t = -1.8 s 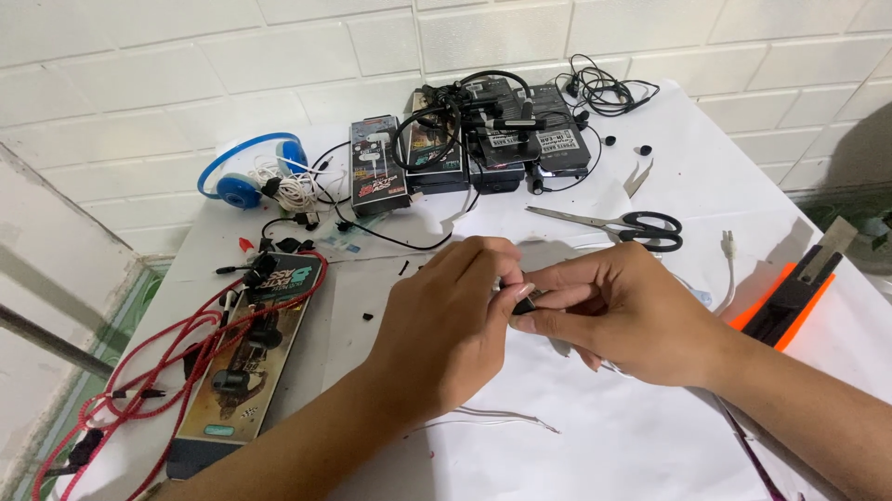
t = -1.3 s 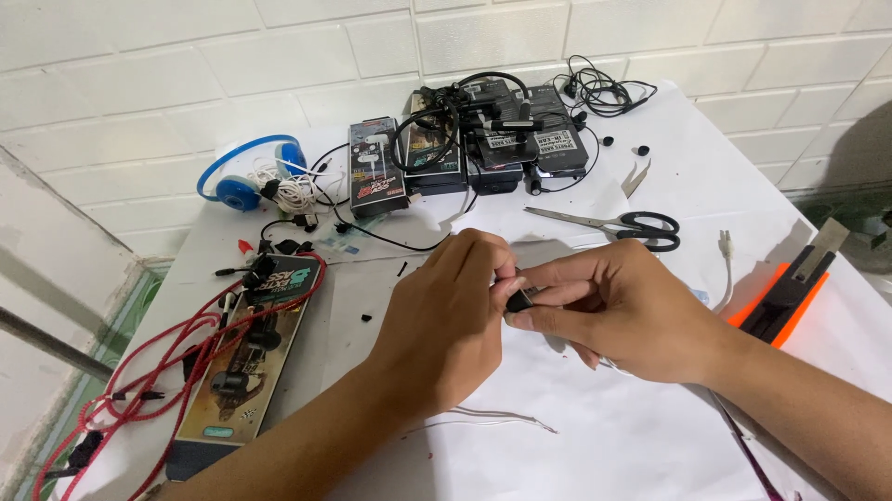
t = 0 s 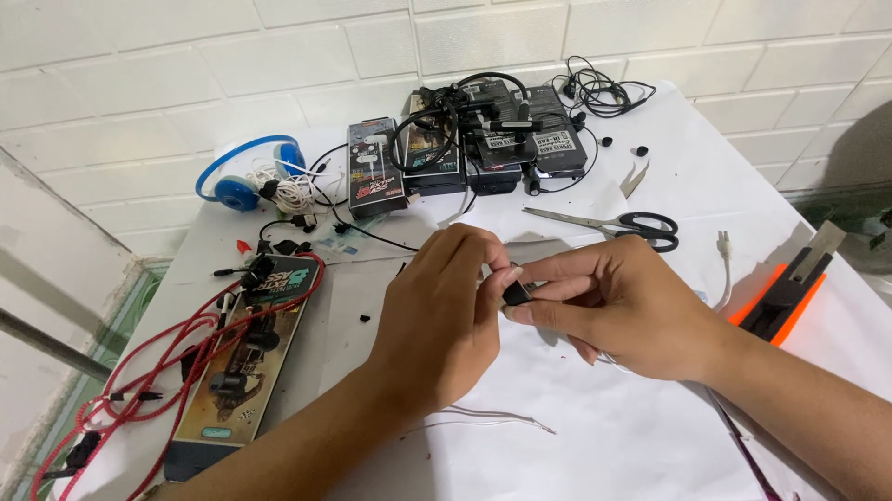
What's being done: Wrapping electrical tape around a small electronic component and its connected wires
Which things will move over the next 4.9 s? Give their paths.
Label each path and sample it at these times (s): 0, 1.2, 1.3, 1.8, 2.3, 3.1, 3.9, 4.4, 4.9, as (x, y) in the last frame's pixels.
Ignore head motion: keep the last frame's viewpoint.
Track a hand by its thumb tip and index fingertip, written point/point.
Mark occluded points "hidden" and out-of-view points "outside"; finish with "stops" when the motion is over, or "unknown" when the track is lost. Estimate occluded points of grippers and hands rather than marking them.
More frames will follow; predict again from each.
black electrical tape roll: (514, 292) (521, 294) (522, 295) (523, 298) (517, 294) (526, 297) (524, 297) (499, 294) (496, 304)
short white wire: (606, 359) (618, 362) (617, 362) (620, 363) (621, 356) (643, 364) (632, 349) (619, 369) hidden
left hand: (498, 268)/(497, 274) (512, 278)/(487, 288) (512, 275)/(487, 287) (509, 282)/(495, 281) (499, 279)/(490, 284) (502, 275)/(501, 296) (499, 273)/(492, 292) (483, 259)/(473, 276) (481, 279)/(474, 274)
right hand: (515, 316)/(492, 293) (519, 318)/(498, 294) (519, 318)/(498, 294) (520, 320)/(503, 303) (524, 318)/(515, 300) (543, 328)/(531, 308) (544, 312)/(519, 281) (569, 339)/(579, 324) (583, 366)/(591, 375)

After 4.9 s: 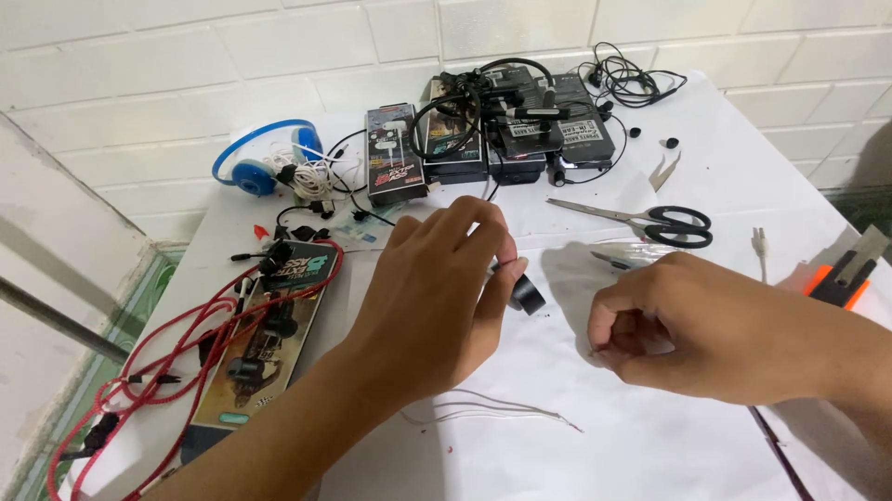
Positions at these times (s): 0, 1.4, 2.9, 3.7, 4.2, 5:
black electrical tape roll: (525, 295) (516, 281) (524, 284) (530, 290) (537, 299) (549, 324)
thin white twin wire: (495, 408) (495, 408) (553, 347) (520, 315) stops
left hand: (509, 268)/(504, 263) (510, 254)/(499, 256) (518, 255)/(504, 258) (519, 267)/(508, 276) (523, 277)/(515, 280) (545, 276)/(535, 295)
right hand: (610, 362)/(618, 371) (596, 361)/(606, 373) (541, 372)/(549, 374) (547, 332)/(545, 356) (560, 316)/(541, 353) (564, 306)/(566, 332)

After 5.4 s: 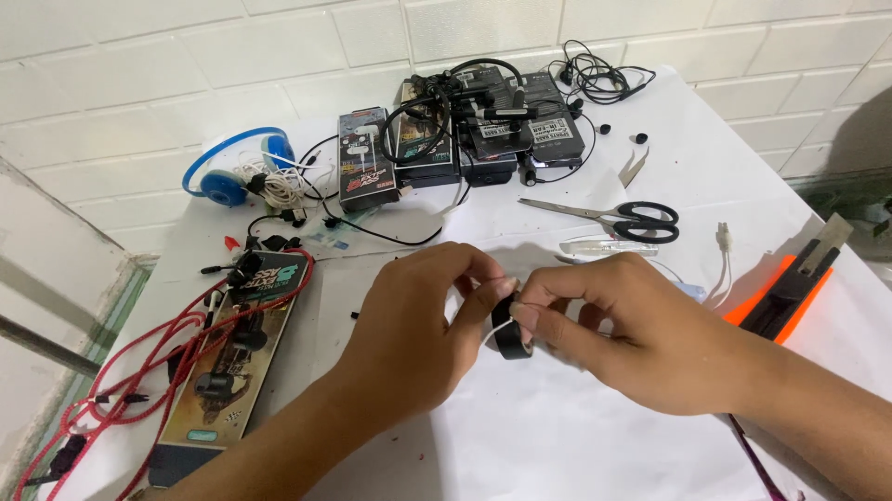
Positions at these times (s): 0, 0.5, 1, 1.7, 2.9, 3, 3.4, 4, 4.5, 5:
black electrical tape roll: (510, 331) (505, 321) (507, 323) (505, 321) (518, 356) (519, 355) (523, 341) (522, 341) (532, 352) (517, 346)
thin white twin wire: (496, 328) (471, 388) (479, 388) (480, 375) (491, 415) (490, 411) (492, 401) (492, 399) (490, 356) (494, 334)
left hand: (502, 285)/(496, 295) (496, 281)/(489, 302) (500, 275)/(502, 292) (500, 275)/(486, 308) (507, 314)/(498, 348) (505, 304)/(493, 345) (514, 295)/(490, 344) (510, 307)/(507, 316) (521, 306)/(522, 320) (518, 286)/(512, 325)
right hand: (519, 312)/(531, 351) (530, 343)/(529, 390) (528, 350)/(540, 393) (534, 325)/(536, 370) (546, 391)/(570, 428) (551, 386)/(571, 422) (551, 366)/(574, 408) (551, 358)/(567, 401) (533, 310)/(553, 352) (529, 302)/(553, 339)

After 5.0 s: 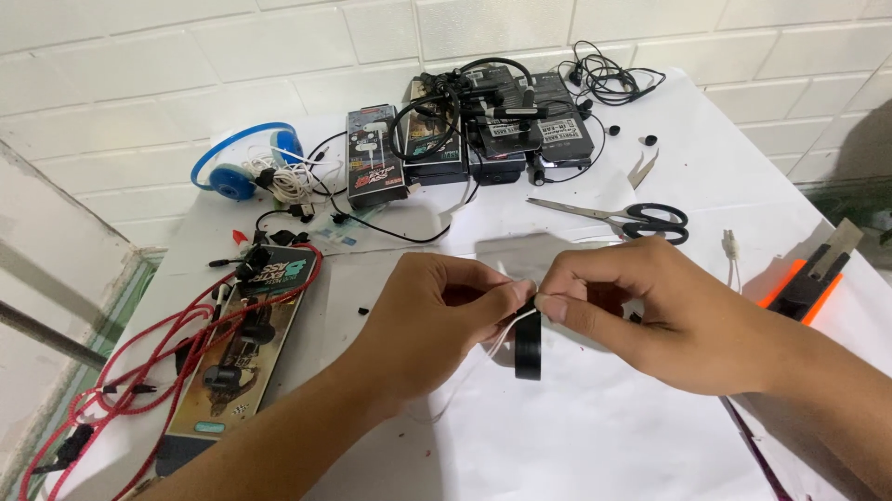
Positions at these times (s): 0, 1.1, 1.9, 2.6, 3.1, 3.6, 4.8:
black electrical tape roll: (528, 345) (541, 328) (542, 322) (542, 327) stops
thin white twin wire: (505, 333) (549, 278) (559, 284) (568, 287) (547, 289) stops
left hand: (529, 285)/(523, 324) (527, 290)/(539, 290) (519, 296)/(540, 284) (520, 297)/(541, 293) (522, 296)/(546, 298) stops
right hand: (542, 301)/(565, 338) (557, 277)/(565, 321) (567, 277)/(572, 320) (575, 284)/(588, 311) (557, 276)/(570, 297) (553, 285)/(550, 293) (563, 292)/(558, 302)

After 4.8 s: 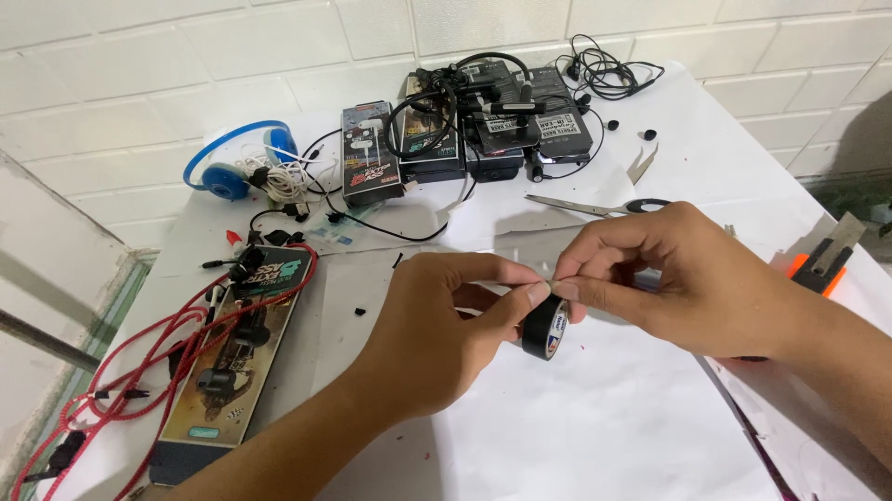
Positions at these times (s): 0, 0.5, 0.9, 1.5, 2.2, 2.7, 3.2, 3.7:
black electrical tape roll: (545, 327) (548, 327) (547, 326) (550, 330) (551, 335) (548, 341) (546, 339) (548, 351)
thin white twin wire: (549, 283) (546, 280) (550, 286) (574, 301) (577, 300) (573, 299) (570, 297) (567, 307)
left hand: (541, 290)/(551, 299) (533, 287)/(537, 298) (533, 288)/(534, 304) (547, 287)/(543, 300) (544, 300)/(537, 307) (533, 296)/(526, 309) (531, 287)/(528, 315) (533, 300)/(527, 326)
right hand: (562, 289)/(557, 300) (558, 287)/(557, 302) (562, 272)/(558, 313) (574, 260)/(557, 319) (564, 366)/(538, 314) (547, 389)/(572, 341) (546, 383)/(556, 350) (548, 403)/(559, 367)

